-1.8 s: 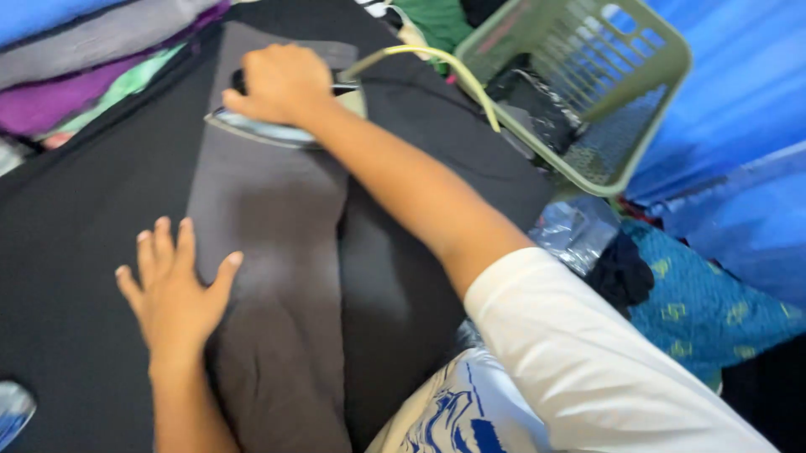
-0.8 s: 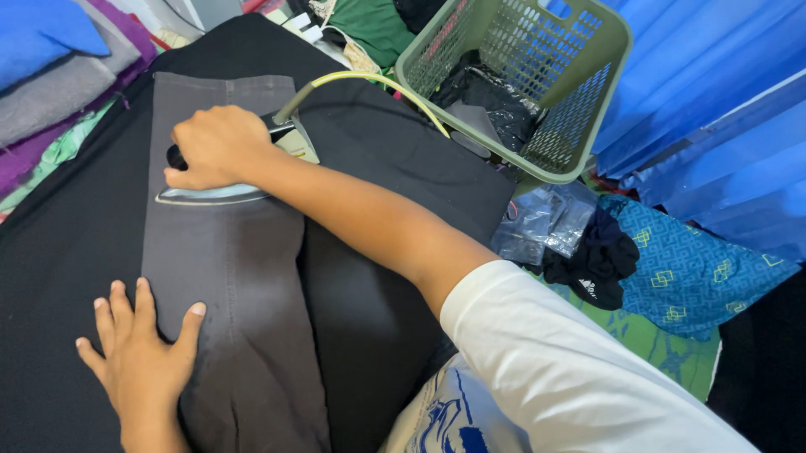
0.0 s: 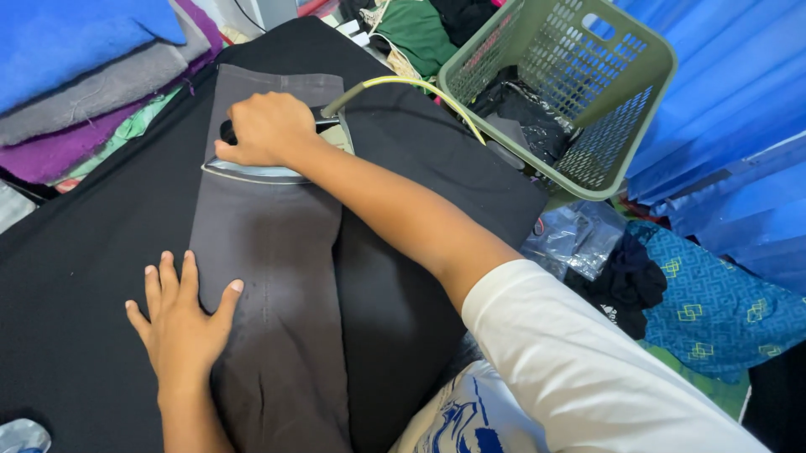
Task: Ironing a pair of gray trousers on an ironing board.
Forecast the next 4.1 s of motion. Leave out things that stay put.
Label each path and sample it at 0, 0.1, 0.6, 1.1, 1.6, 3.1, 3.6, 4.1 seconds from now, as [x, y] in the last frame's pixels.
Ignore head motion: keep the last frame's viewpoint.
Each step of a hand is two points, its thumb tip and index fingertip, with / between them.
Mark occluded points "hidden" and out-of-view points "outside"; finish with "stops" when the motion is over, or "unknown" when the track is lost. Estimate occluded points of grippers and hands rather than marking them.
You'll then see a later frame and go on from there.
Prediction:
steam iron with black handle: [282, 148] [281, 147] [282, 160] [274, 126] [282, 150] [277, 195] [258, 180] [286, 138]
left hand: [237, 283]/[187, 254] [237, 282]/[189, 255] [229, 286]/[184, 255] [222, 284]/[177, 255] stops
right hand: [221, 142]/[253, 143] [221, 142]/[254, 139] [221, 155]/[260, 138] [212, 101]/[248, 91] [227, 135]/[270, 123] [222, 194]/[259, 174] [199, 173]/[237, 159] [231, 119]/[270, 108]

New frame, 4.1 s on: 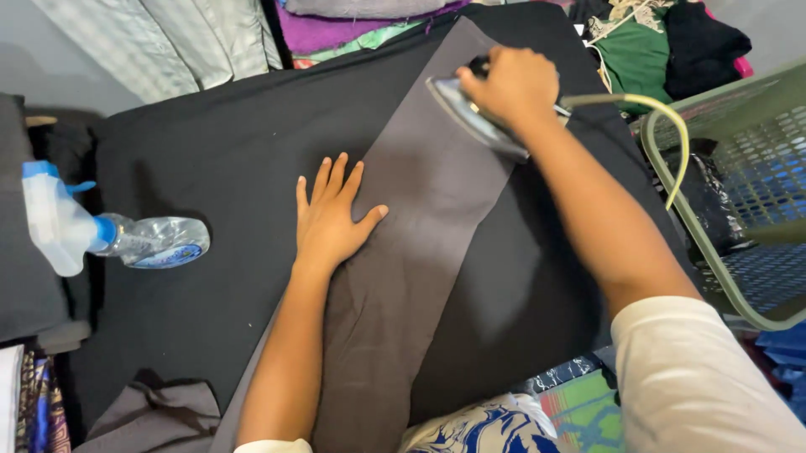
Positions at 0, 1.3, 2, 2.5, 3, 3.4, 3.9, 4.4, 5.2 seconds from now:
steam iron with black handle: [494, 108] [460, 135] [460, 119] [476, 123] [449, 144] [449, 134] [492, 94] [456, 126] [435, 190]
left hand: [382, 206]/[359, 163] [383, 209]/[353, 162] [355, 189]/[344, 187] [353, 188]/[345, 189] [350, 191]/[342, 192] [349, 191]/[340, 190] [346, 190]/[339, 189] [345, 190]/[338, 189] [323, 190]/[334, 190]
right hand: [461, 71]/[494, 75] [424, 97]/[461, 107] [424, 87]/[461, 92] [442, 88]/[480, 91] [409, 120]/[445, 120] [408, 110]/[442, 113] [461, 53]/[494, 57] [419, 89]/[455, 98] [396, 172]/[438, 167]

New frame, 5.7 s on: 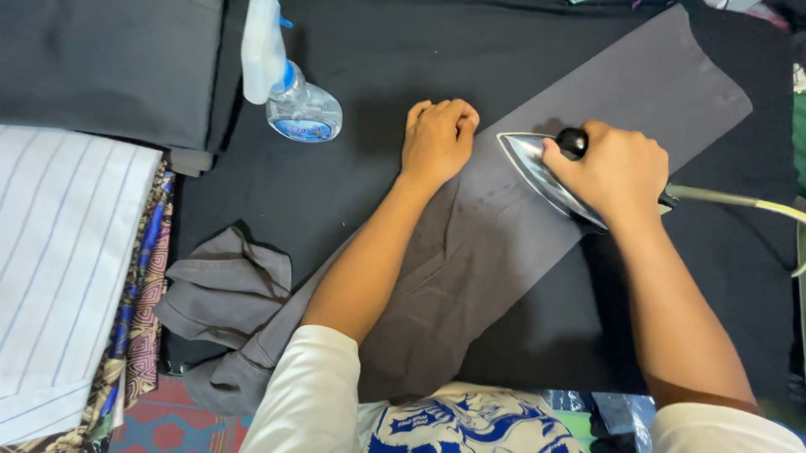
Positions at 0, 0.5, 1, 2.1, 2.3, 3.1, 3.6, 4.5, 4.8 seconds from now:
steam iron with black handle: [577, 174] [576, 173] [586, 156] [597, 148] [596, 148] [590, 135] [581, 148] [582, 145] [580, 140]
gray trousers: [463, 249] [463, 249] [463, 249] [437, 247] [435, 241] [443, 242] [431, 258] [416, 265] [424, 290]
left hand: [462, 122]/[470, 131] [471, 120]/[473, 123] [483, 133]/[478, 122] [387, 226]/[374, 233] [374, 206]/[364, 221] [384, 215]/[358, 210] [379, 421]/[379, 416] [291, 429]/[283, 429] outside
right hand: [549, 142]/[588, 161] [543, 143]/[585, 152] [564, 110]/[601, 134] [577, 101]/[610, 117] [575, 105]/[606, 117] [575, 85]/[602, 99] [549, 109]/[588, 113] [553, 110]/[589, 123] [550, 105]/[586, 110]

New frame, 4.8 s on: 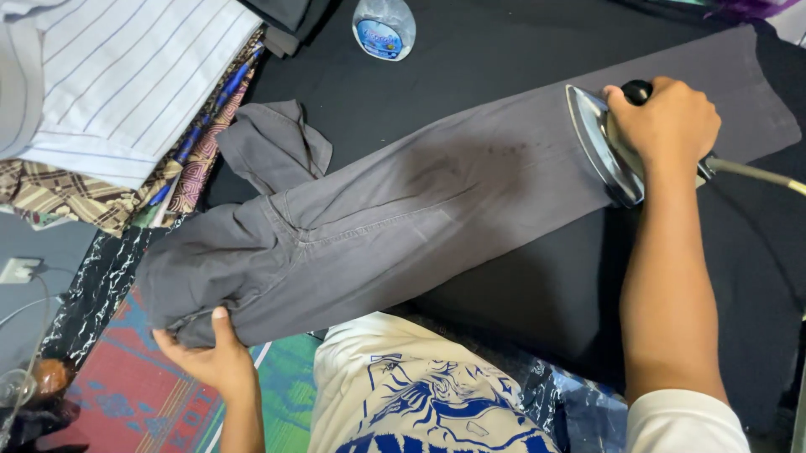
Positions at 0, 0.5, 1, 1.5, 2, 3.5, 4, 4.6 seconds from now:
steam iron with black handle: [627, 141] [644, 158] [628, 159] [621, 154] [696, 206] outside stops
gray trousers: [428, 201] [443, 196] [444, 197] [466, 193] [466, 193] [466, 193] [536, 202] [527, 202]
left hand: [216, 312]/[159, 321] [230, 283]/[184, 276] [259, 279]/[227, 276] [292, 286]/[283, 265] [392, 236]/[393, 212] [511, 208]/[503, 151] [526, 181]/[514, 139] [585, 143]/[564, 126]
right hand: [610, 89]/[643, 109] [631, 105]/[660, 124] [617, 101]/[657, 130] [624, 93]/[654, 119] [726, 145]/[752, 172] outside [713, 297]/[752, 290] [712, 208]/[700, 221]

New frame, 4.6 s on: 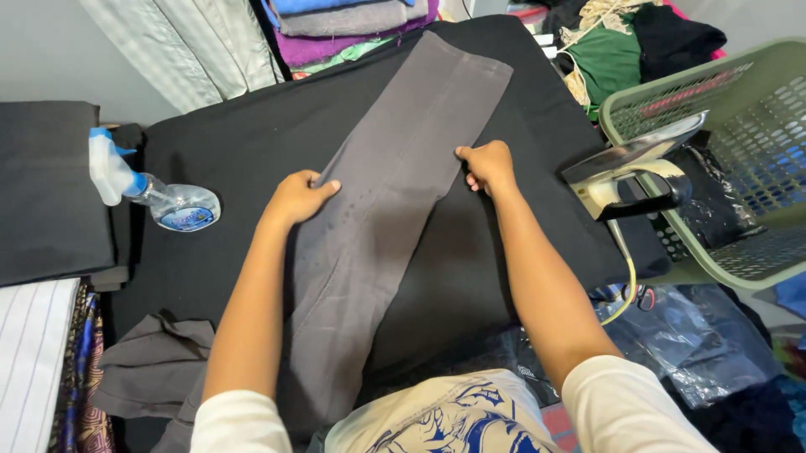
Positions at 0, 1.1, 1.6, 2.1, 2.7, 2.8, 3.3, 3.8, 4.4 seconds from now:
gray trousers: [355, 245] [414, 262] [352, 333] [403, 142] [436, 138] [431, 143] [418, 205] [418, 205] [343, 286]
left hand: [339, 187]/[325, 185] [310, 234]/[311, 231] unknown
right hand: [460, 153]/[464, 164] [638, 114]/[623, 68] [756, 3]/outside [620, 1]/outside outside outside [498, 154]/[513, 139] [389, 353]/[381, 340] [368, 360]/[367, 358]

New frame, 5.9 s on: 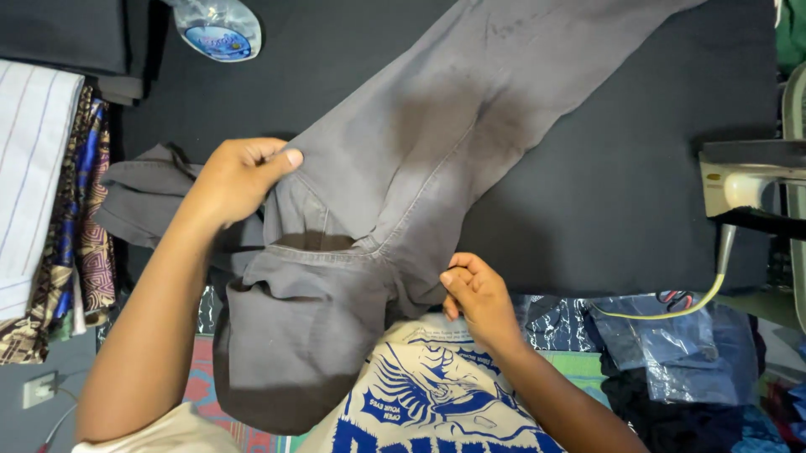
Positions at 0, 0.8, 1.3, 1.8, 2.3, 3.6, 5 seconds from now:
gray trousers: [416, 189] [400, 206] [403, 205] [418, 203] [399, 198] [407, 201] [417, 196]
left hand: [297, 159]/[303, 162] [298, 169]/[293, 164] [283, 166]/[266, 157] [318, 226]/[312, 213] [262, 175]/[262, 175] [270, 160]/[259, 171] [274, 205]/[247, 229]
right hand: [445, 277]/[445, 265] [447, 283]/[448, 282] [440, 287]/[434, 278] [433, 285]/[439, 289] [441, 290]/[445, 292] [408, 319]/[405, 312] [437, 299]/[444, 323]

